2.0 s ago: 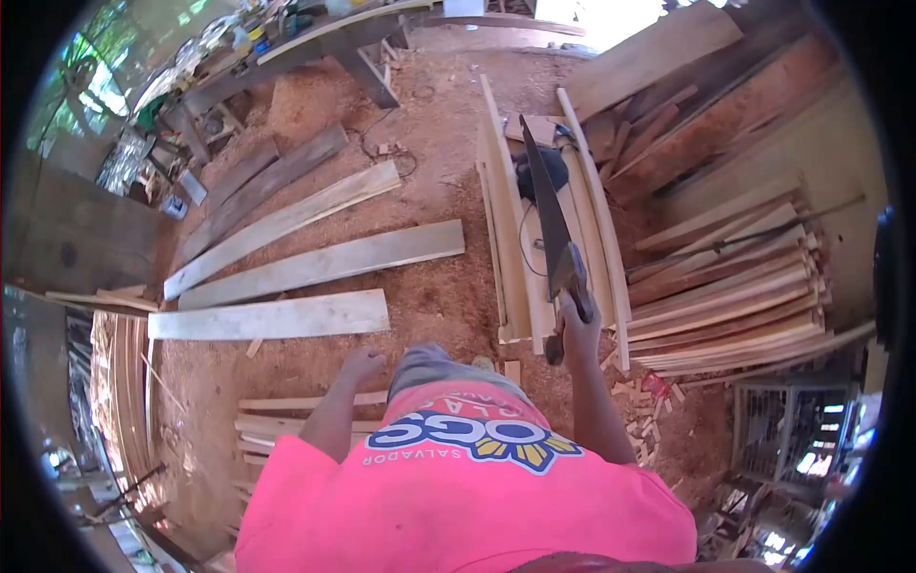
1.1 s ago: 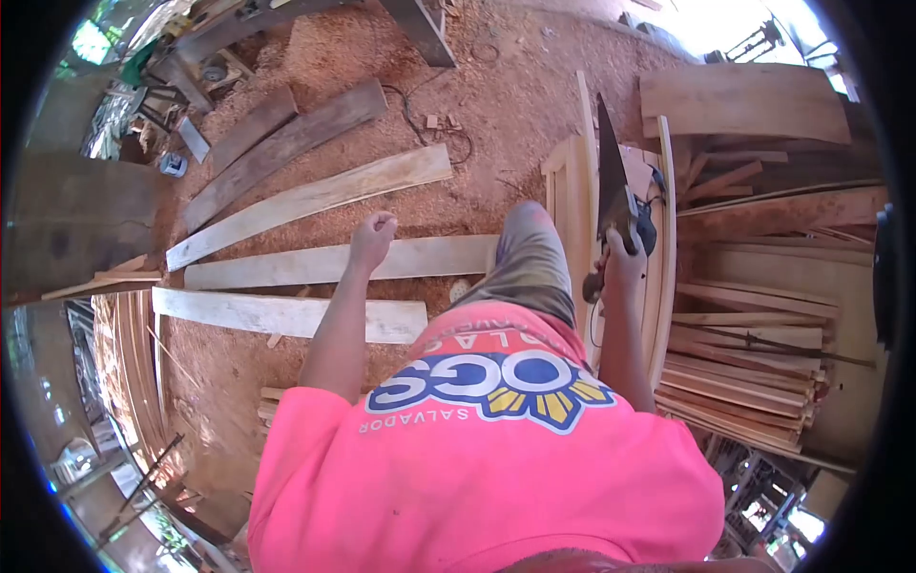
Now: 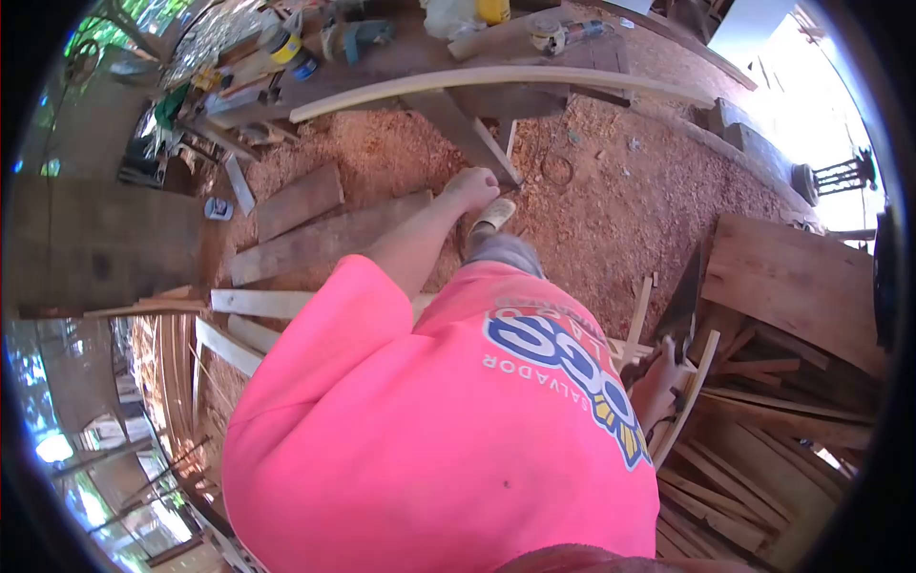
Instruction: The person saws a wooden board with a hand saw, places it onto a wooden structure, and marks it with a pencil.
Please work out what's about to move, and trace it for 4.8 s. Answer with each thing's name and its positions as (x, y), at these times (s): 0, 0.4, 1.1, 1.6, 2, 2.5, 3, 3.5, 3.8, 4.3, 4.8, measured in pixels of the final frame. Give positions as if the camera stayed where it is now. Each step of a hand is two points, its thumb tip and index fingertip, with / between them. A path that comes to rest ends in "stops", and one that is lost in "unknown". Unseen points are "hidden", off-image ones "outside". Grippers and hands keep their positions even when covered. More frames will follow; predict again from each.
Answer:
hand saw with wooden handle: (678, 315) (636, 265) (642, 167) (658, 142) (650, 89) (606, 108) (612, 92) (602, 102) (589, 116) (599, 106) (616, 85)
long pale wooden strip: (501, 74) (476, 70) (497, 71) (508, 72) (567, 57) (564, 68) (597, 80) stops
left hand: (494, 190)/(492, 186) (490, 78)/(494, 65) (491, 82)/(493, 72) (475, 81)/(482, 70) (594, 72)/(600, 53) (596, 76)/(599, 69) (631, 69)/(622, 72) stops
right hand: (666, 339)/(663, 346) (624, 294)/(621, 300) (621, 189)/(633, 200) (626, 160)/(639, 168) (616, 110)/(630, 118) (565, 129)/(590, 139) (579, 106)/(605, 114) (567, 117)/(596, 124) (546, 136)/(579, 137) (562, 125)/(588, 127) (589, 101)/(606, 106)

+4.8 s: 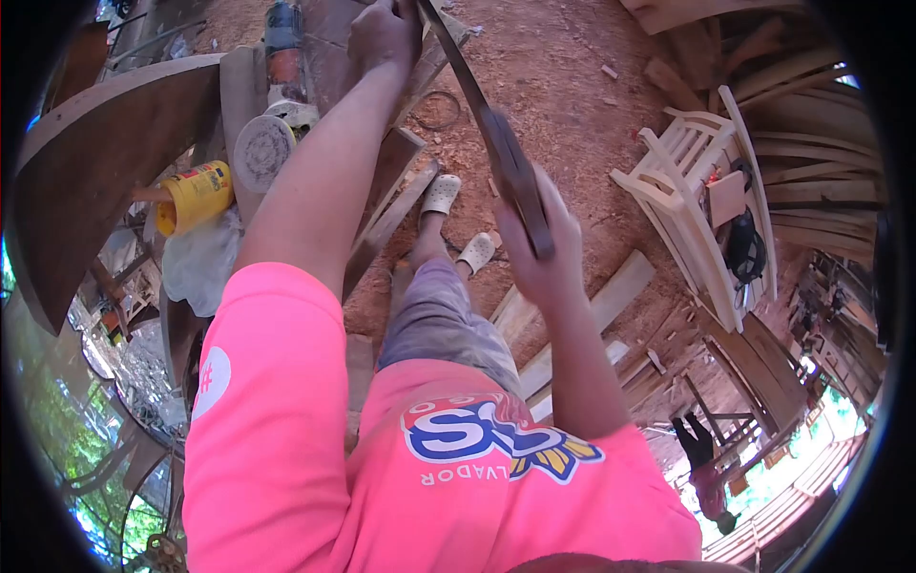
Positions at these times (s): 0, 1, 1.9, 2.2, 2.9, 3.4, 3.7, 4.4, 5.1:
hand saw with wooden handle: (477, 100) (460, 53) (481, 127) (452, 47) (434, 11) (450, 46) (477, 122) outside outside
long pale wooden strip: (406, 79) (406, 86) (405, 87) (404, 91) (399, 102) stops
right hand: (505, 208)/(519, 164) (489, 146)/(496, 106) (500, 241)/(520, 192) (478, 144)/(490, 105) (444, 84)/(458, 49) (466, 135)/(479, 96) (493, 237)/(512, 190) (421, 50)/(446, 25) (430, 53)/(445, 28)

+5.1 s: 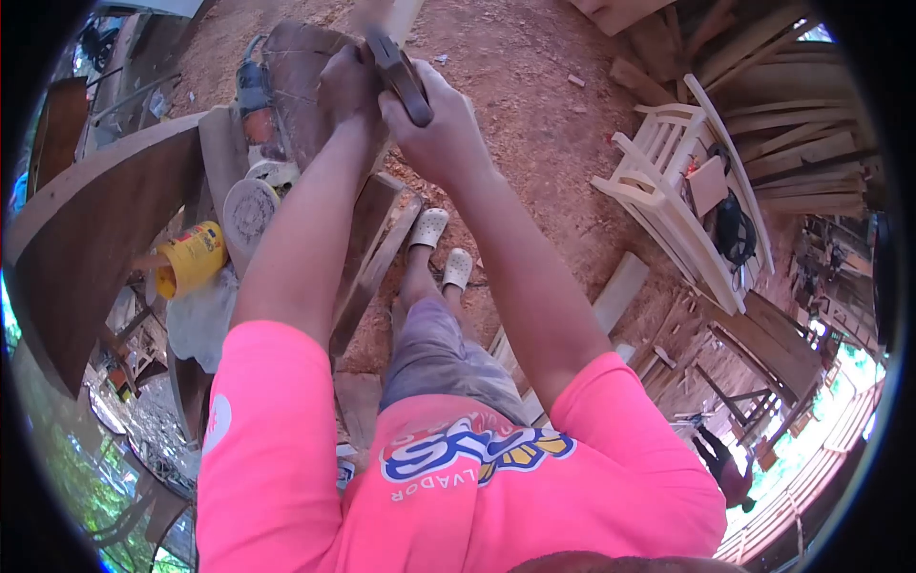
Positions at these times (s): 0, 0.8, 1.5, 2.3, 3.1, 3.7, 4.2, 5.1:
hand saw with wooden handle: (384, 50) (414, 101) (464, 191) (506, 295) (417, 105) (371, 41) (436, 144) (395, 72)
long pale wooden strip: (371, 150) (366, 151) (367, 149) (357, 169) (356, 170) (366, 171) (352, 196) (354, 194)
left hand: (369, 39)/(360, 59) (369, 36)/(360, 56) (370, 35)/(360, 54) (369, 37)/(360, 53) (373, 39)/(366, 55) (375, 76)/(367, 73) stops
right hand: (392, 104)/(403, 75) (436, 190)/(450, 149) (486, 282)/(499, 235) (519, 357)/(533, 310) (447, 197)/(460, 151) (386, 108)/(396, 83) (462, 237)/(471, 194) (411, 143)/(422, 113)

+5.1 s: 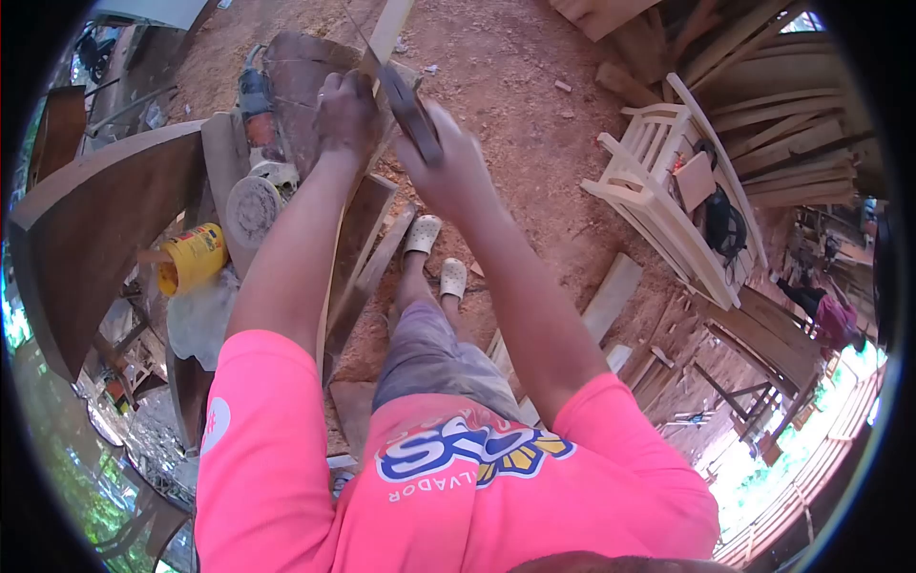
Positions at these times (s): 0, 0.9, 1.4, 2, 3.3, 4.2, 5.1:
hand saw with wooden handle: (388, 74) (470, 236) (431, 160) (405, 112) (408, 112) (476, 248) (368, 47)
right hand: (404, 139)/(413, 112) (501, 357)/(513, 313) (462, 262)/(472, 217) (430, 195)/(441, 158) (429, 194)/(438, 151) (501, 334)/(514, 288) (387, 114)/(393, 85)

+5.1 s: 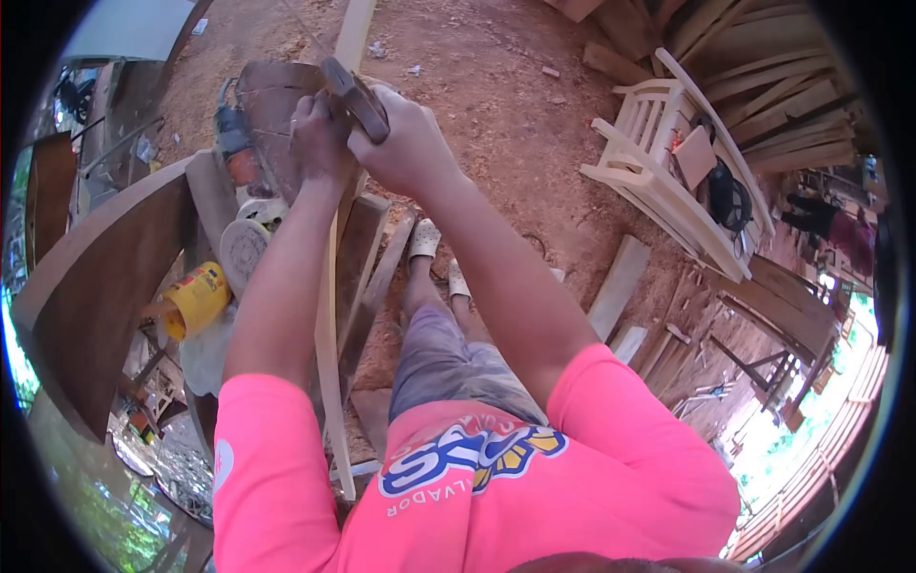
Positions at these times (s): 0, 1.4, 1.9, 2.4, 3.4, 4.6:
hand saw with wooden handle: (334, 72) (357, 101) (345, 75) (416, 172) (384, 123) (509, 33)
long pale wooden strip: (332, 229) (330, 232) (332, 230) (330, 233) (329, 238) (329, 271)
right hand: (364, 140)/(367, 106) (398, 188)/(400, 139) (393, 167)/(389, 119) (476, 276)/(471, 219) (448, 233)/(445, 168) (541, 153)/(544, 93)

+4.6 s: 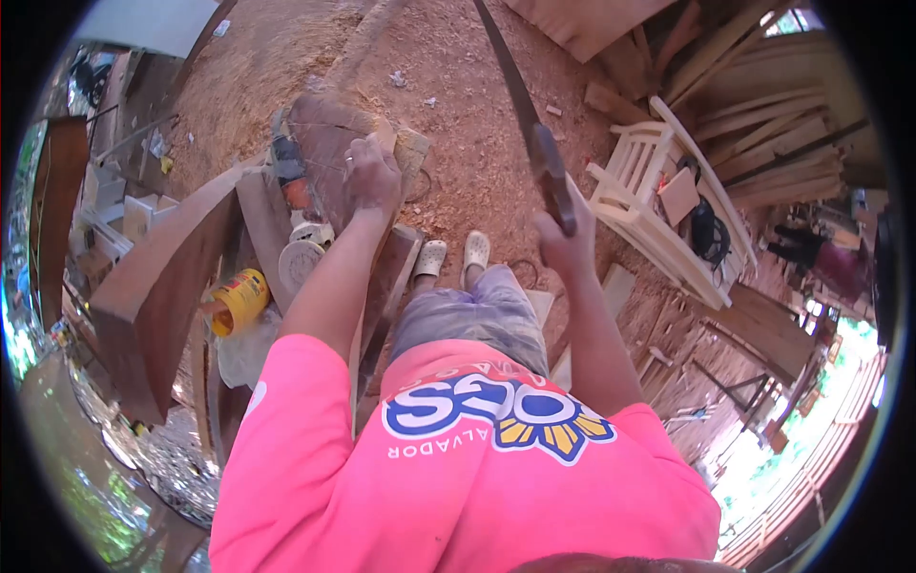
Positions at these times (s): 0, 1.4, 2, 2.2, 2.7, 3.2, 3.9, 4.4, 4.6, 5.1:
hand saw with wooden handle: (530, 122) (513, 165) (552, 117) (553, 103) (567, 125) (545, 36) outside outside outside outside
long pale wooden strip: (364, 286) (364, 402) (341, 514) (351, 399) (361, 304) (378, 294) (377, 266) (377, 266) (377, 266) (385, 260)
angle grinder with sanding disc: (298, 218) (298, 218) (298, 218) (298, 218) (298, 218) (298, 218) (294, 222) (271, 238) stops
left hand: (385, 145)/(378, 138) (386, 367)/(356, 372) (301, 502)/(308, 498) (319, 415)/(326, 409) (330, 352)/(341, 352) (342, 360)/(359, 367) (288, 216)/(294, 222) (285, 222)/(293, 229) (424, 152)/(369, 168) (407, 199)/(383, 207)
right hand: (543, 216)/(550, 170) (555, 191)/(553, 180) (577, 136)/(577, 130) (581, 120)/(576, 115) (601, 157)/(594, 151) (591, 69)/(584, 63) (554, 9)/(540, 4) outside outside outside

